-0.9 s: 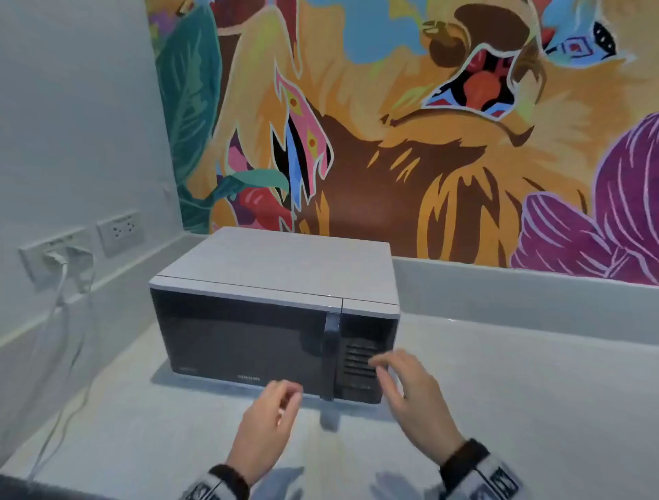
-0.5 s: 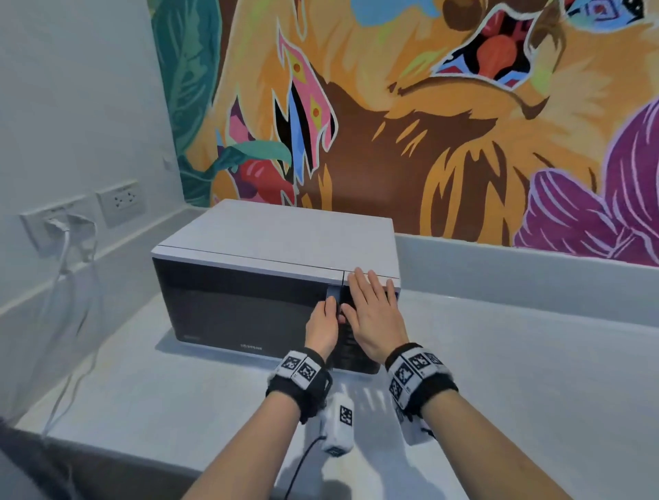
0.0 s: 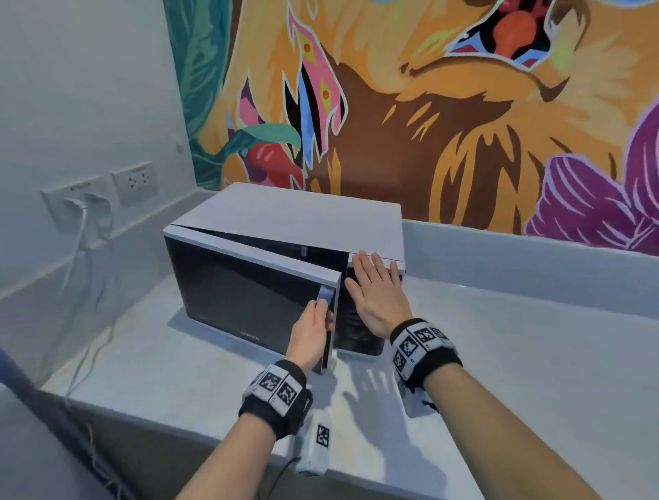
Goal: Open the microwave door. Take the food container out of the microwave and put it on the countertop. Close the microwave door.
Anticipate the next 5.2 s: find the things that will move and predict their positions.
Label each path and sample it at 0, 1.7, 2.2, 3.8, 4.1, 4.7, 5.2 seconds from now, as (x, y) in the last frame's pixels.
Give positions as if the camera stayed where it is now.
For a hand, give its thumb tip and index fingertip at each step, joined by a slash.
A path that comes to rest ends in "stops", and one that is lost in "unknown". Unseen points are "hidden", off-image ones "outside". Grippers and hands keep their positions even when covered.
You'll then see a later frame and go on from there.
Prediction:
black microwave door: (250, 295) (111, 344) (111, 344) (111, 344) (166, 326) (257, 296) (261, 293)
round lidded food container: hidden (279, 281) (275, 280) (438, 409) (448, 416) stops
right hand: (349, 280)/(355, 256) (306, 286)/(308, 290) (299, 281)/(294, 277) (460, 384)/(481, 365) (388, 347)/(397, 314) (356, 277)/(351, 264) (342, 265)/(337, 258)

